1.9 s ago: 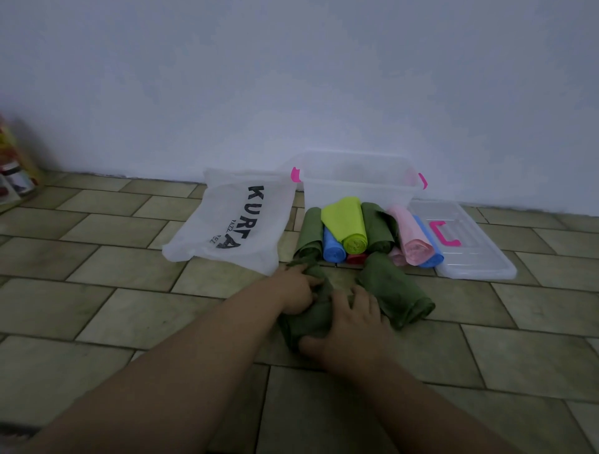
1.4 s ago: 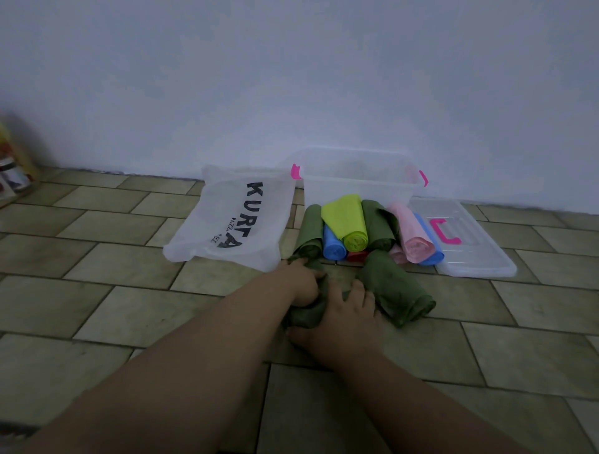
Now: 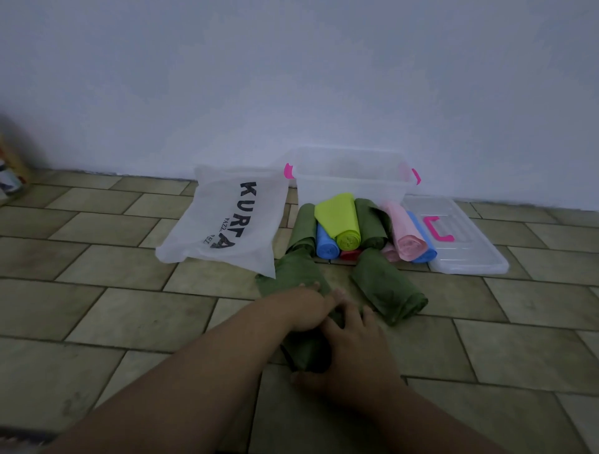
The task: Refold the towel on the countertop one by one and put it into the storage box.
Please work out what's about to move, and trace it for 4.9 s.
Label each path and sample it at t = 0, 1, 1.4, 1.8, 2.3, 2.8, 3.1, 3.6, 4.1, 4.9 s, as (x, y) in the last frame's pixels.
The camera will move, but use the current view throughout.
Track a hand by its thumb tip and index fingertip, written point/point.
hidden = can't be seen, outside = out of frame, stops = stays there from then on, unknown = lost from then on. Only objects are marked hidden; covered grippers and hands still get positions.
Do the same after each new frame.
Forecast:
dark green towel: (307, 335) (322, 327) (320, 304) (327, 297) (331, 311) (324, 309) (320, 291) (316, 309) (334, 160) (306, 168)
left hand: (337, 295)/(329, 283) (335, 293)/(328, 273) (325, 337)/(310, 316) (327, 340)/(322, 302) (332, 335)/(325, 301) (326, 335)/(322, 298) (314, 288)/(285, 246) (324, 284)/(319, 281) (310, 149)/(290, 148) (308, 166)/(294, 171)
right hand: (296, 377)/(310, 305) (337, 336)/(325, 306) (333, 327)/(321, 297) (330, 302)/(324, 298) (333, 310)/(333, 305) (325, 328)/(321, 299) (330, 299)/(335, 283) (321, 311)/(325, 301) (344, 167)/(337, 155) (312, 183)/(317, 186)

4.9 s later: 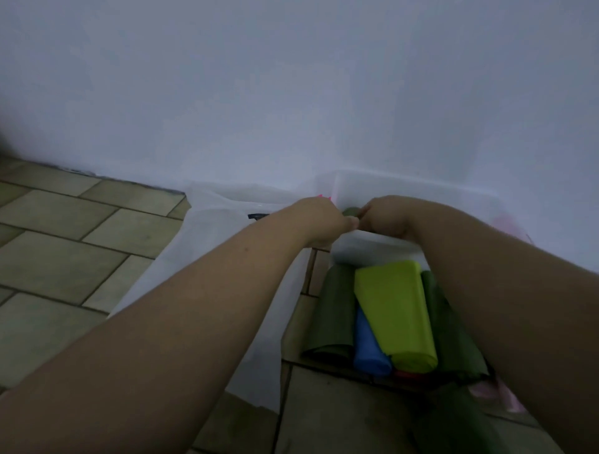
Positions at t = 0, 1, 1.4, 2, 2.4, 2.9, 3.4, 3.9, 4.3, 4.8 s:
dark green towel: (351, 212) (361, 220) stops
dark green towel: (454, 426) outside outside outside outside outside outside outside outside outside
left hand: (355, 211)/(329, 209) outside outside/(383, 432) (334, 443)/(343, 380) outside outside/(395, 442) outside/(408, 446) outside outside outside
right hand: (354, 227)/(360, 231) outside/(469, 435) outside outside/(408, 447) outside outside outside outside outside outside

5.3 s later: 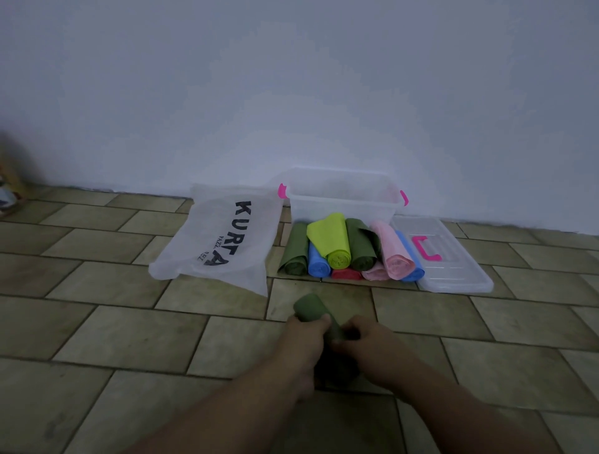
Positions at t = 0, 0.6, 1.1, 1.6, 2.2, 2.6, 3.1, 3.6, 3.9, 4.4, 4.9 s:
dark green towel: (329, 339) (332, 256) (343, 198) (321, 199) stops
light pink towel: (392, 250) (392, 250) (392, 250) (392, 250) (388, 248) (398, 286) (341, 323) (342, 323) (348, 335) stops
left hand: (329, 316)/(319, 312) (340, 220)/(320, 216) (316, 193)/(287, 176) (314, 193)/(288, 177) (294, 269)/(279, 263) (311, 336)/(314, 293) (312, 293)/(309, 281) (312, 333)/(315, 296) (306, 331)/(315, 294) (352, 364)/(349, 327) (346, 328)/(335, 330)
right hand: (328, 341)/(335, 338) (333, 246)/(326, 228) (347, 189)/(341, 191) (324, 209)/(329, 212) (383, 248)/(398, 252) (389, 287)/(407, 275) (339, 323)/(356, 295) (341, 350)/(343, 294) (353, 388)/(350, 320) (351, 363)/(345, 333) (353, 333)/(347, 310)

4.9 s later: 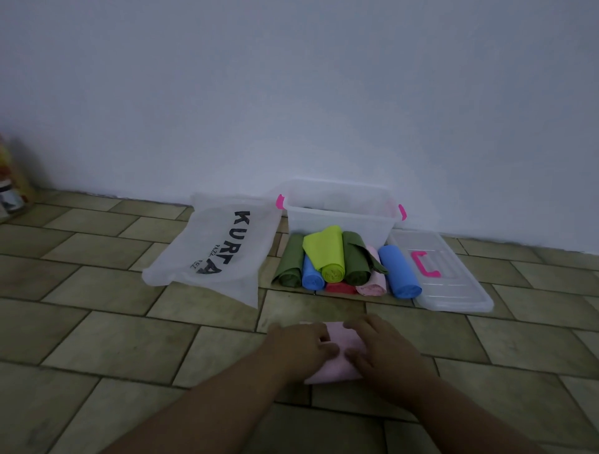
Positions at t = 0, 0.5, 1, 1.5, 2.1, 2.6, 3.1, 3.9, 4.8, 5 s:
light pink towel: (339, 354) (329, 332) (317, 324) (365, 187) (335, 210) stops
blue towel: (401, 271) (401, 271) (401, 271) (401, 271) (401, 271) (395, 273) (333, 326) (318, 351) (320, 362) (321, 358)
clear box lid with pink handle: (440, 271) (440, 271) (440, 271) (440, 271) (440, 271) (440, 269) (428, 291) stops
left hand: (336, 344)/(326, 345) (331, 337)/(329, 341) (324, 303)/(310, 297) (321, 198)/(285, 179) (318, 204)/(285, 188) (315, 334)/(317, 303) (319, 348)/(310, 300) (311, 330)/(323, 317) (311, 337)/(331, 317) (324, 321)/(331, 292)
right hand: (343, 349)/(338, 326) (331, 336)/(337, 331) (322, 326)/(325, 320) (370, 188)/(372, 181) (339, 210)/(339, 210) (392, 282)/(403, 261) (339, 350)/(338, 306) (295, 384)/(324, 313) (347, 360)/(324, 337) (339, 349)/(319, 331)

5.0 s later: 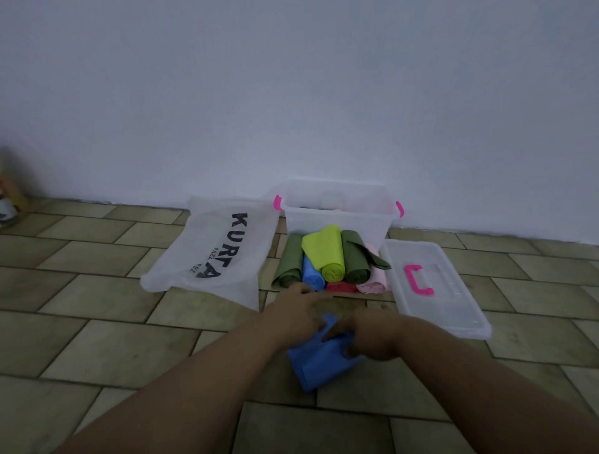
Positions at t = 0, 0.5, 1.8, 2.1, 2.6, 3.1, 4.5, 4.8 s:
blue towel: (324, 359) (321, 336) (358, 210) (350, 216) (351, 211) stops
lime yellow towel: (325, 253) (325, 253) (325, 253) (325, 253) (325, 253) (325, 253) (310, 361) (320, 332)
dark green towel: (357, 256) (357, 256) (357, 256) (357, 256) (357, 256) (363, 261) (388, 311) (388, 311)
left hand: (326, 321)/(332, 292) (309, 313)/(298, 292) (316, 206)/(281, 187) (316, 206)/(282, 187) (319, 200)/(289, 173) (322, 351)/(310, 305) (316, 353)/(320, 314) (290, 297)/(301, 294)
right hand: (342, 348)/(322, 331) (334, 341)/(323, 315) (359, 203)/(366, 203) (353, 220)/(356, 216) (354, 192)/(360, 194) (356, 278)/(367, 251) (345, 345)/(317, 315) (334, 347)/(335, 308)

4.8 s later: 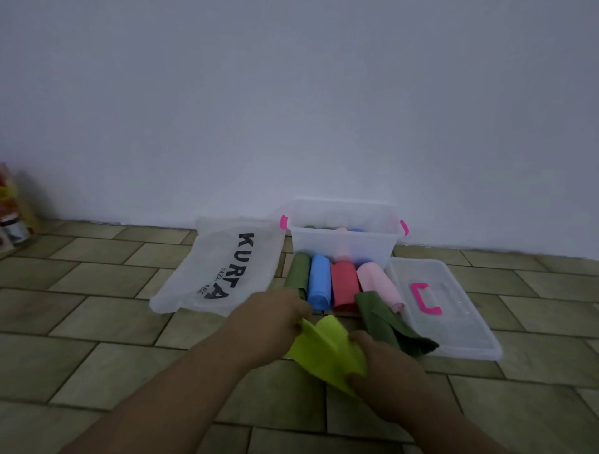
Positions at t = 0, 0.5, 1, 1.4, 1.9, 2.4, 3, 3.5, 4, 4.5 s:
lime yellow towel: (329, 354) (336, 378) (332, 364) (336, 378) (335, 393) (339, 403) (339, 393) (351, 389) (358, 383) (355, 382)
left hand: (299, 319)/(310, 316) (337, 404)/(328, 358) (322, 364)/(320, 328) (334, 383)/(342, 337) (338, 401)/(352, 350) (350, 405)/(352, 350) (356, 418)/(343, 383) (350, 416)/(345, 378) (356, 422)/(354, 373) (351, 400)/(345, 369)
right hand: (344, 370)/(344, 329) (370, 416)/(329, 336) (347, 424)/(351, 342) (357, 428)/(328, 385) (353, 448)/(327, 399) (377, 440)/(342, 408) (370, 436)/(341, 396) (377, 426)/(366, 384) (372, 393)/(370, 379) (369, 395)/(360, 363)

